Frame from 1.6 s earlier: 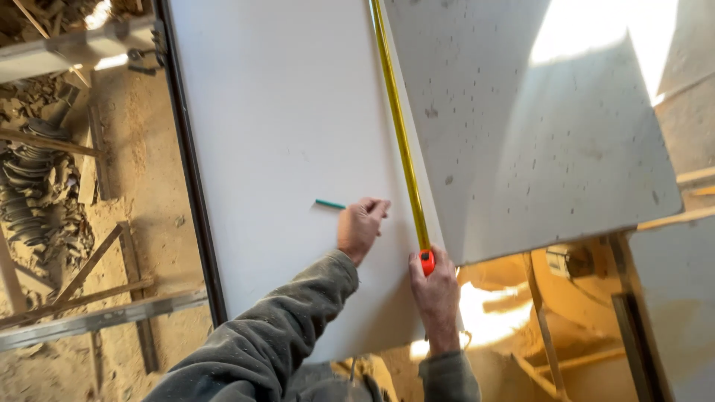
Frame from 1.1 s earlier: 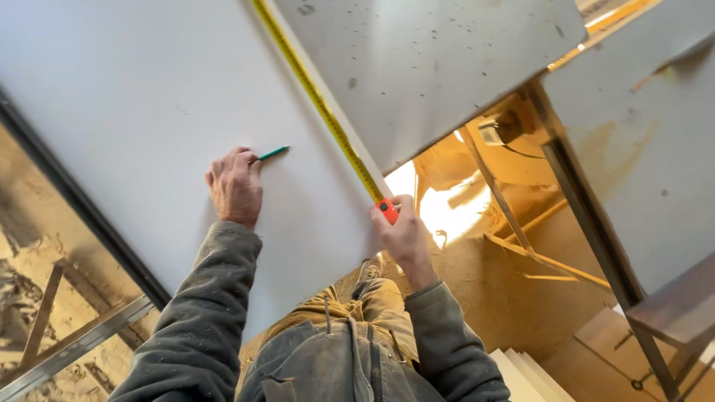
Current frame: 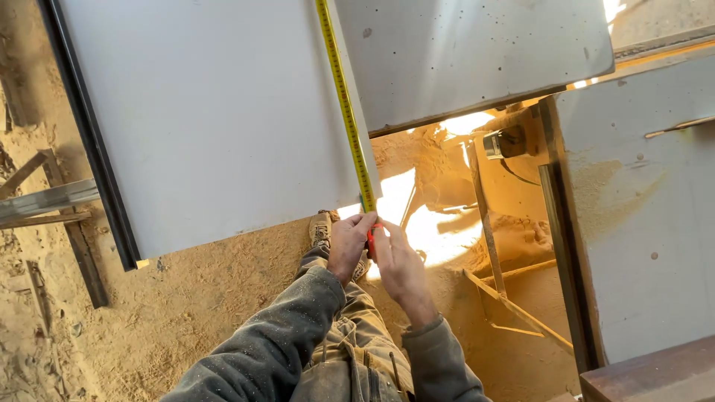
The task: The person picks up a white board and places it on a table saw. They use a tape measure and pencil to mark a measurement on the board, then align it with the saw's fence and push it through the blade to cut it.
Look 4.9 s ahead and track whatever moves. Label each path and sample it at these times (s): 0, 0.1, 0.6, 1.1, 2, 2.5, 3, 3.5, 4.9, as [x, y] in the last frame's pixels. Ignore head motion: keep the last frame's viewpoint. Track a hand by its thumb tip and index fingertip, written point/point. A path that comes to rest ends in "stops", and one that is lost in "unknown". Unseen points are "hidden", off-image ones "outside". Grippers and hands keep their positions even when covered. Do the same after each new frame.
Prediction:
red tape measure with yellow blade: [373, 240] [375, 248] [382, 252] [388, 240] [388, 240] [383, 230] [381, 230] hidden hidden
green pencil: hidden hidden hidden [434, 237] [419, 195] [400, 219] [397, 222] stops
left hand: [371, 212]/[381, 223] [371, 215]/[380, 227] [377, 218]/[387, 231] [383, 215]/[387, 210] stops
right hand: [380, 231]/[383, 222] [398, 233]/[388, 234] [383, 250]/[376, 247] [412, 216]/[416, 218] [401, 207]/[403, 186] [392, 207]/[396, 194] [387, 210]/[393, 202] [386, 210]/[391, 200] [383, 210]/[387, 201]

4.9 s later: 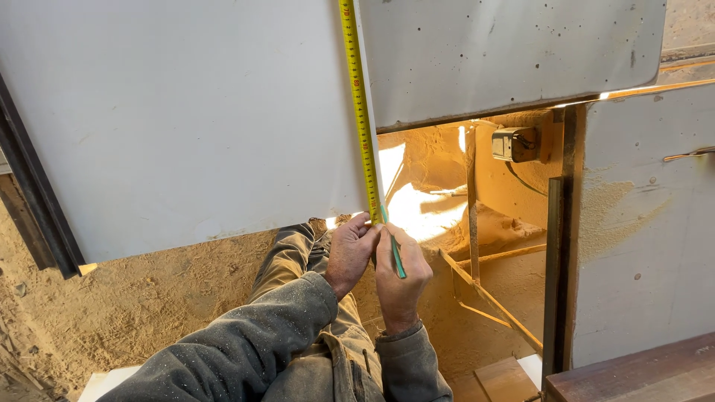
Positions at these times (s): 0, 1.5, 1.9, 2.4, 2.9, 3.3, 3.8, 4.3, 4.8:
large white board: [188, 106] [188, 106] [188, 106] [188, 106] [188, 106] [188, 106] [188, 106] outside outside
red tape measure with yellow blade: hidden [383, 251] [383, 176] [421, 80] [426, 1] outside [427, 6] stops
green pencil: [393, 243] [401, 265] [405, 189] [445, 80] outside [381, 6] stops
left hand: [380, 226]/[387, 219] [373, 173]/[382, 185] [375, 2]/[384, 7] [408, 37]/[416, 57] [238, 92]/[241, 90] [144, 147]/[133, 122] [201, 168]/[223, 134] [272, 172]/[309, 149] [327, 147]/[366, 123]
right hand: [385, 234]/[391, 223] [367, 256]/[396, 240] [372, 181]/[403, 162] [413, 70]/[439, 49] outside [387, 38]/outside [200, 211]/[227, 192] [145, 251]/[167, 248] [156, 282]/[140, 252]

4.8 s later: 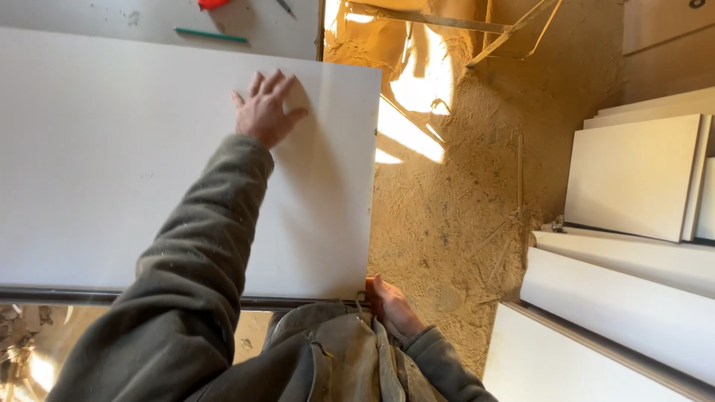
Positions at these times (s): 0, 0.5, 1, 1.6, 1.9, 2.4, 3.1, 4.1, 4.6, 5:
large white board: [156, 168] [151, 103] [156, 52] outside outside outside outside outside outside outside
left hand: [305, 116]/[292, 79] [276, 24]/outside outside outside outside outside outside outside outside outside
right hand: [376, 277]/[352, 283] [377, 232]/[363, 234] [369, 185]/[370, 180] [371, 99]/[372, 99] [370, 56]/[372, 76] [368, 31]/[374, 35] [377, 17]/[378, 20] [388, 21]/[389, 32] [388, 20]/[390, 29] [380, 16]/[388, 29]

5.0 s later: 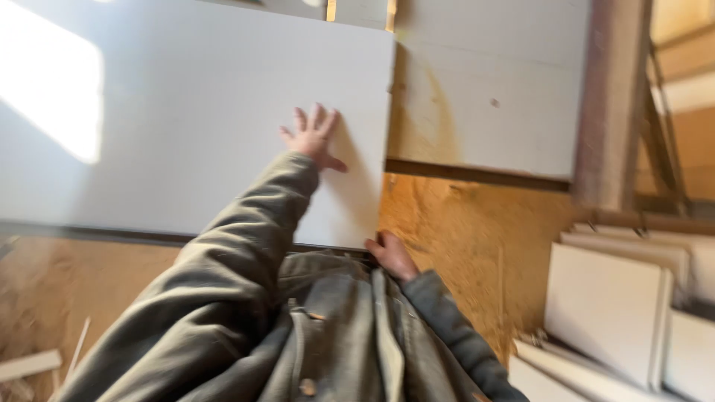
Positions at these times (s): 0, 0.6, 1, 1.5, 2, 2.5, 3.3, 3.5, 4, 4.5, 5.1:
large white board: [190, 117] [273, 127] [230, 122] [238, 111] [242, 104] [243, 104] [244, 97] [244, 95] [247, 89] [245, 96] [241, 116]
left hand: [350, 176]/[340, 113] [370, 188]/[364, 125] [364, 188]/[360, 124] [367, 183]/[366, 120] [368, 179]/[366, 117] [369, 178]/[368, 114] [370, 172]/[368, 109] [371, 169]/[369, 106] unknown
right hand: [372, 241]/[379, 246] [394, 251]/[399, 259] [377, 258]/[379, 256] [381, 253]/[383, 251] [381, 249]/[385, 247] [382, 247]/[385, 245] [383, 241]/[386, 241] [383, 238]/[387, 239] [385, 229]/[389, 229] [382, 240]/[387, 241] [385, 246]/[388, 246]

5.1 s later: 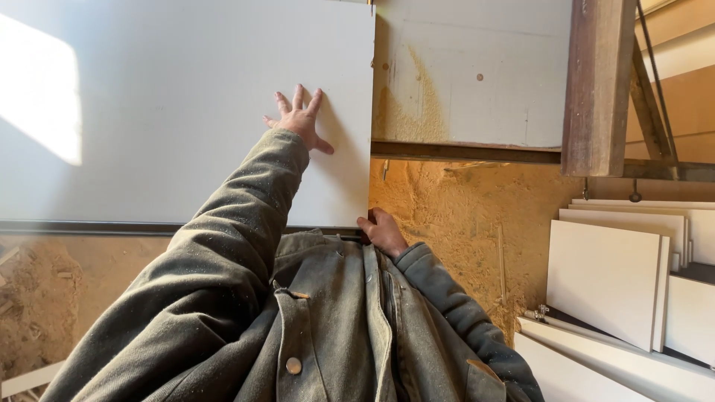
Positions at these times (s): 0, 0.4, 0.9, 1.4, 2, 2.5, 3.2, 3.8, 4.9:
large white board: [184, 106] [188, 108] [186, 102] [189, 94] [191, 88] [190, 85] [188, 75] [187, 69] [188, 61]
right hand: [359, 219]/[362, 220] [359, 217]/[361, 216] [358, 213]/[361, 214] [358, 208]/[361, 210] [358, 203]/[361, 204] [356, 199]/[358, 200] [356, 189]/[360, 192] [358, 183]/[358, 186] [334, 183]/[330, 151]

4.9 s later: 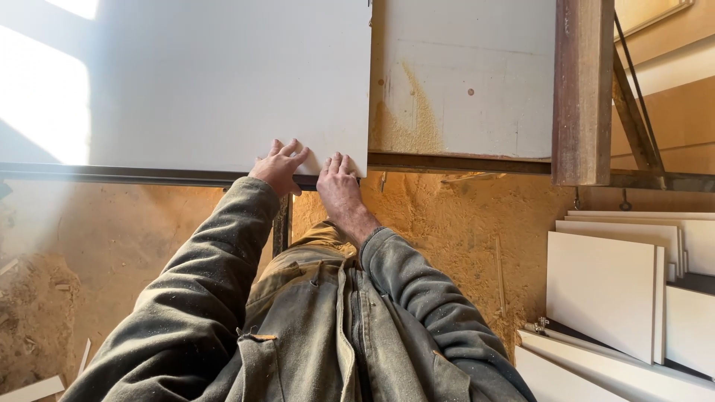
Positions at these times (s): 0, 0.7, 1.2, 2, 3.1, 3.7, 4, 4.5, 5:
large white board: [195, 73] [201, 52] [205, 25] outside outside outside outside outside outside
left hand: [298, 196]/[309, 148] [301, 174]/[311, 126] [304, 151]/[312, 101] [305, 111]/[314, 63] [312, 64]/[320, 15] [313, 47]/outside [312, 43]/outside [304, 45]/[315, 1] [303, 109]/[315, 70]
right hand: [334, 190]/[330, 159] [336, 167]/[333, 135] [332, 141]/[332, 111] [335, 110]/[335, 75] [326, 68]/[328, 37] [326, 56]/[328, 17] [322, 55]/[327, 14] [320, 61]/[323, 22] [317, 100]/[322, 89]

